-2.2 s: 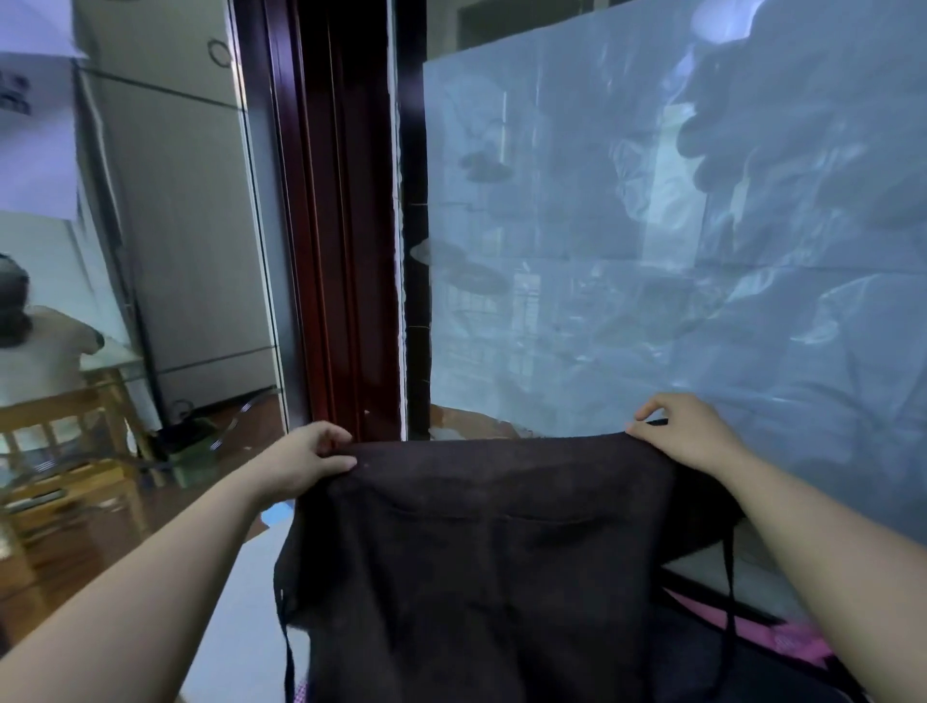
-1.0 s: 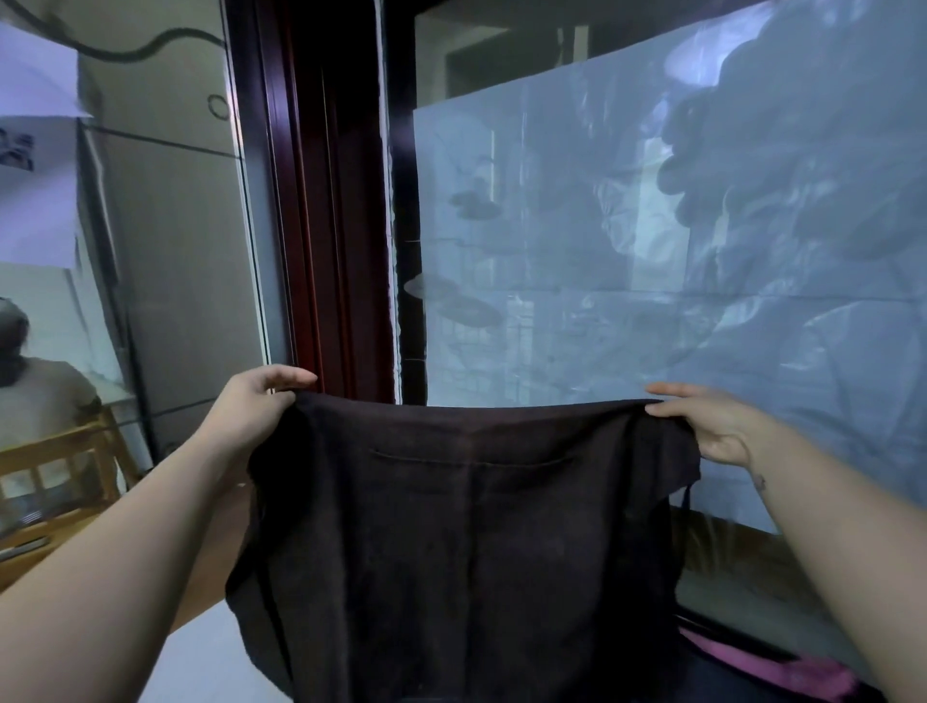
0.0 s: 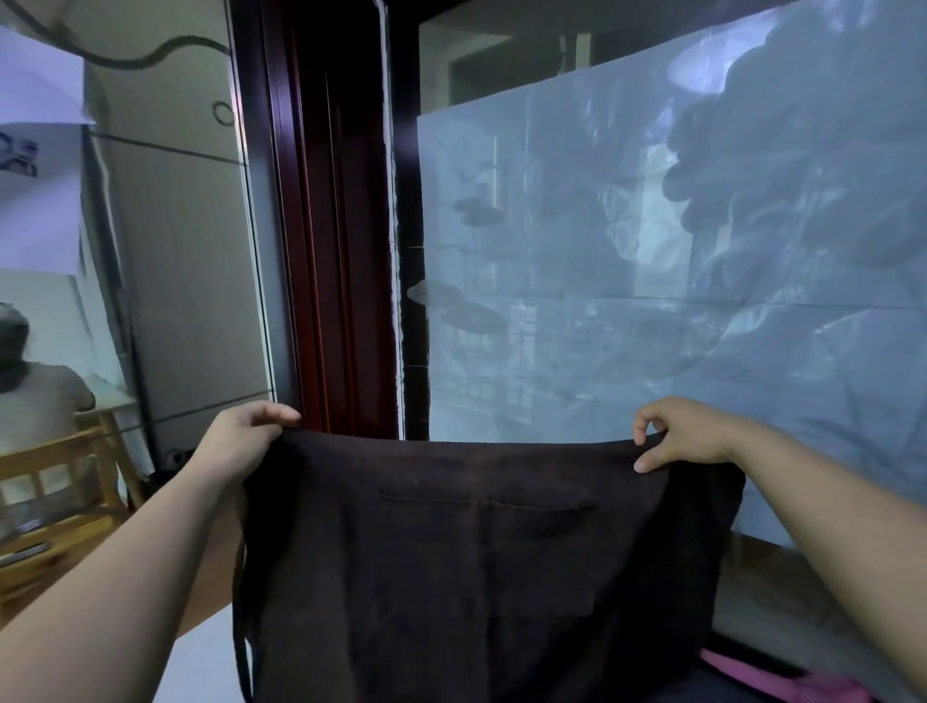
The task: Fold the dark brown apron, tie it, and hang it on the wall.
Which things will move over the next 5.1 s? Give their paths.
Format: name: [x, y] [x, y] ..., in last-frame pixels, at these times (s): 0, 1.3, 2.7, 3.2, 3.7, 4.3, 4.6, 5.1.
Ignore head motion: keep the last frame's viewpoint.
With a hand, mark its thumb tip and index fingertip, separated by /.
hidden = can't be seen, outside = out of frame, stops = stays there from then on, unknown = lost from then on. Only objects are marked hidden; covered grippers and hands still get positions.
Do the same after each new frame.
dark brown apron: [485, 568] [490, 508] [499, 670] outside outside outside outside outside
left hand: [269, 435]/[295, 424] [309, 356]/[328, 372] outside unknown
right hand: [632, 469]/[636, 446] [636, 381]/[633, 388] outside unknown

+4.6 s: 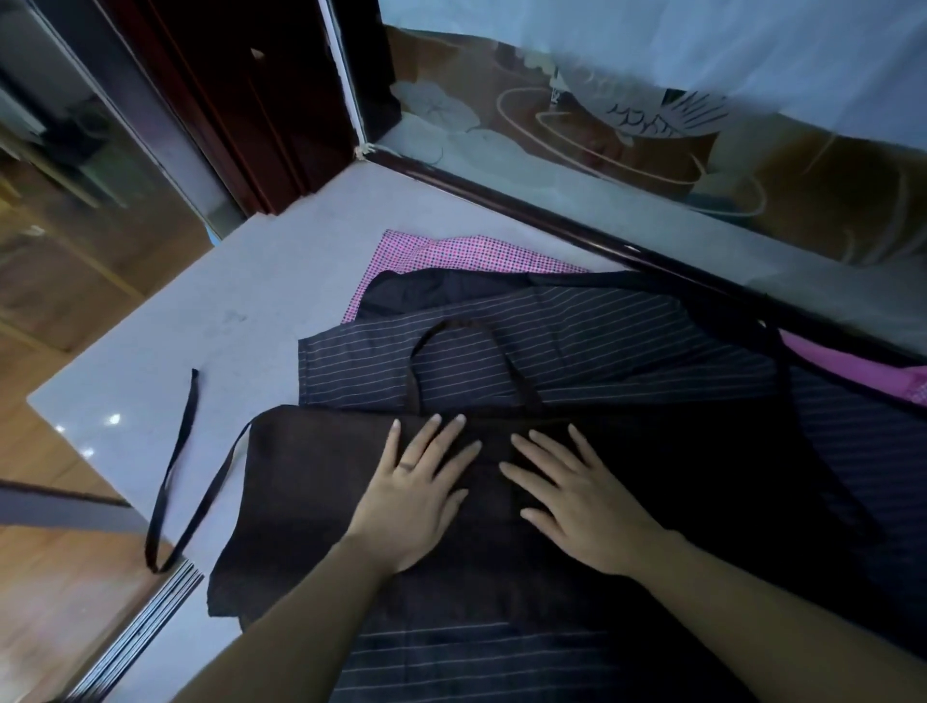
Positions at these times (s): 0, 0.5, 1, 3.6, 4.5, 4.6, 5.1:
dark brown apron: [490, 519] [502, 512] [499, 514] [523, 567] [543, 544] stops
left hand: [460, 491]/[467, 447] [408, 421]/[403, 419] [429, 402]/[437, 384] [350, 544]/[362, 541] [507, 562]/[494, 510] [509, 564]/[497, 509] [517, 590]/[508, 525]
right hand: [526, 508]/[514, 468] [601, 416]/[604, 411] [518, 382]/[535, 360] [659, 547]/[664, 557] [656, 496]/[679, 498] [678, 494]/[699, 510] [715, 470]/[723, 469]

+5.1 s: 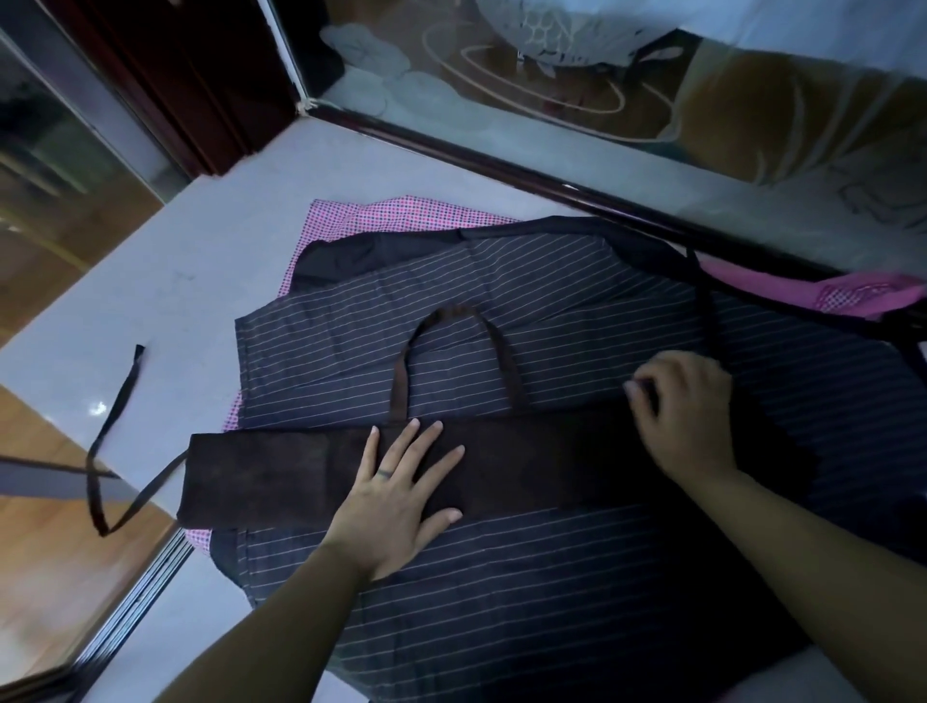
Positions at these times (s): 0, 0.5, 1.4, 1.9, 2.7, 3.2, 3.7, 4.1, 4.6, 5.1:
dark brown apron: [481, 467] [468, 464] [457, 442] [481, 444] [484, 439] [474, 438] [457, 353] [415, 201] [199, 21] outside
left hand: [456, 502]/[451, 450] [374, 524]/[407, 471] [224, 437]/[216, 430] [474, 487]/[461, 416] [477, 474]/[467, 408] [463, 471]/[462, 434] [434, 356]/[468, 351] [268, 17]/[377, 28] unknown
right hand: [632, 380]/[642, 381] [551, 507]/[508, 476] [526, 421]/[539, 423] [536, 418]/[578, 429] [656, 357]/[695, 389] [520, 460]/[491, 419] [487, 373]/[469, 317] [478, 147]/outside [475, 201]/outside [266, 57]/outside

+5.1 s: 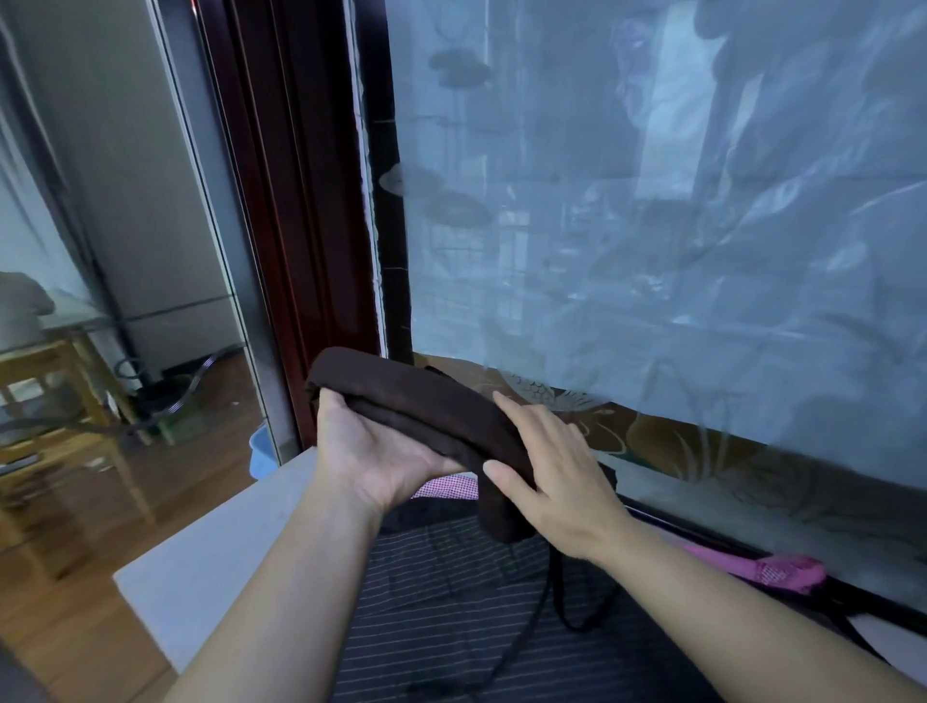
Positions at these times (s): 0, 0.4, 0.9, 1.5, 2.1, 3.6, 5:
dark brown apron: [452, 420] [473, 426] [465, 435] [493, 476] [476, 486] [477, 420] [458, 411]
left hand: [356, 354]/[454, 369] [381, 335]/[491, 365] [353, 329]/[421, 347] [400, 437]/[429, 452] [442, 439]/[463, 450] [472, 418]/[481, 471] [439, 347]/[468, 360]
right hand: [484, 456]/[487, 393] [495, 469]/[473, 423] [485, 478]/[518, 379] [503, 497]/[497, 491] [513, 515]/[515, 499] [521, 401]/[519, 382] [508, 375]/[513, 428]

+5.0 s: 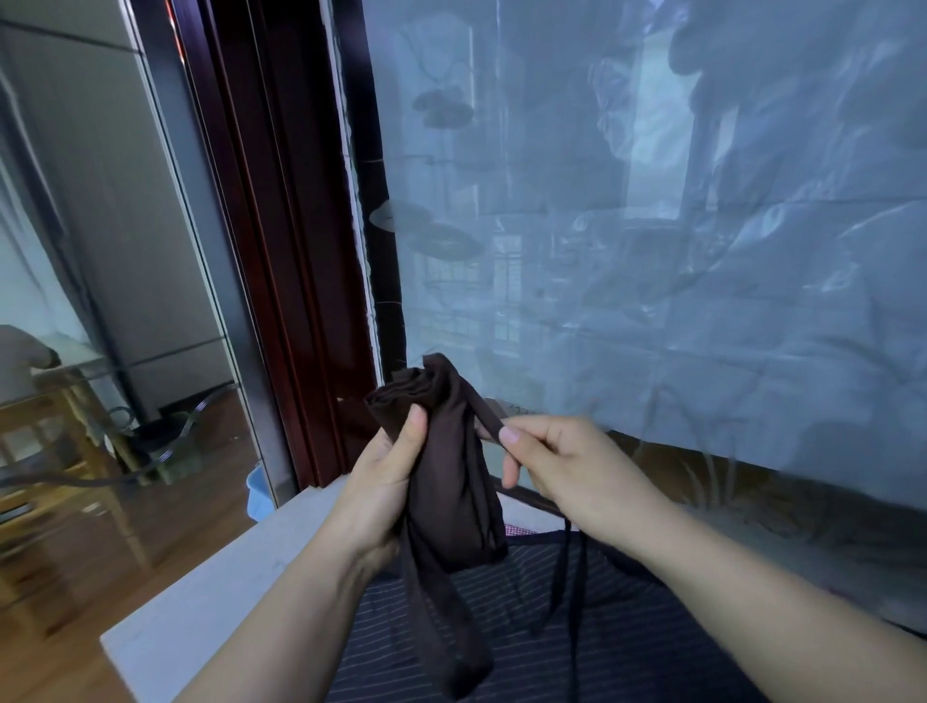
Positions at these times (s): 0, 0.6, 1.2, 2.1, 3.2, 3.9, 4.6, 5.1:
dark brown apron: [449, 464] [502, 457] [496, 441] [488, 459] [479, 423] [518, 503] [542, 553] [528, 476]
left hand: [427, 398]/[460, 406] [460, 429]/[398, 336] [493, 460]/[501, 442] [504, 460]/[472, 441] [462, 437]/[459, 426] [525, 506]/[516, 475] [525, 535]/[541, 508] [482, 454]/[486, 435]
right hand: [500, 424]/[508, 482] [526, 469]/[552, 467] [529, 463]/[568, 489] [493, 482]/[519, 471] [514, 458]/[538, 483] [507, 520]/[554, 513] [524, 503]/[585, 529] [541, 426]/[576, 470]

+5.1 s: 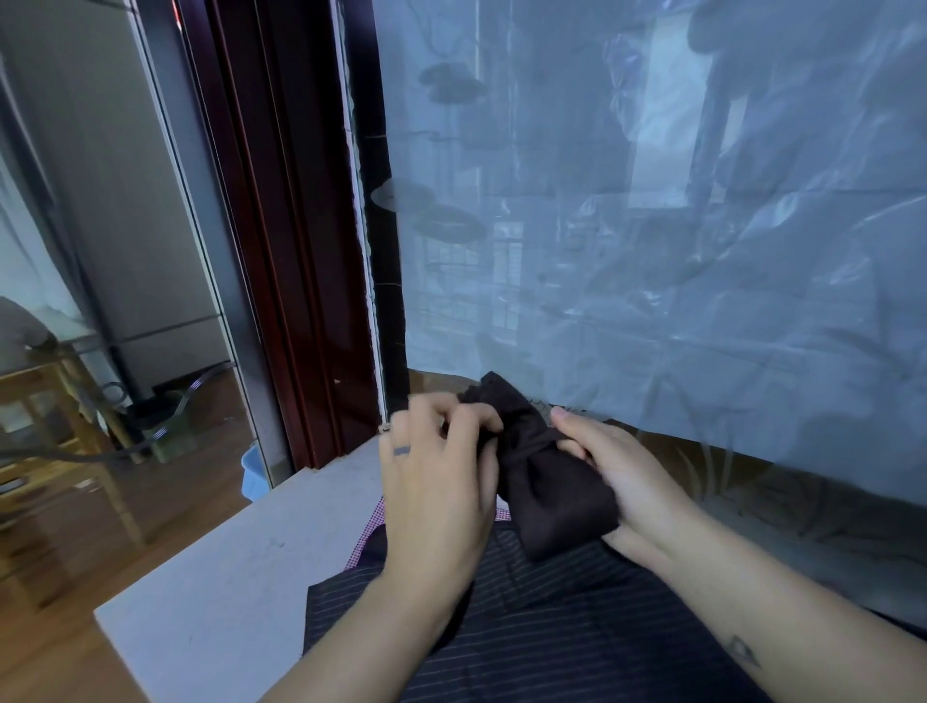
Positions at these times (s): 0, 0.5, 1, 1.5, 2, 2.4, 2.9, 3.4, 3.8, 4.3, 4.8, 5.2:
dark brown apron: [533, 461] [524, 447] [526, 443] [531, 426] [525, 434] [514, 432] [502, 418] [510, 415] [510, 428] [525, 436] [511, 432] [515, 428]
left hand: [486, 438]/[491, 419] [522, 417]/[536, 427] [525, 453]/[517, 429] [518, 426]/[507, 423] [527, 444]/[567, 471] [514, 445]/[538, 455] [515, 417]/[540, 439] [517, 424]/[540, 438] [510, 418]/[540, 435] [516, 420]/[544, 435] [513, 422]/[518, 425] [530, 442]/[524, 460]
right hand: [547, 411]/[583, 455] [546, 410]/[578, 469] [550, 425]/[588, 485] [567, 412]/[589, 470] [547, 418]/[583, 474] [532, 436]/[575, 468] [519, 463]/[534, 481] [537, 409]/[544, 418] [519, 418]/[522, 423] [537, 418]/[522, 404] [514, 440]/[495, 424] [524, 416]/[505, 397]

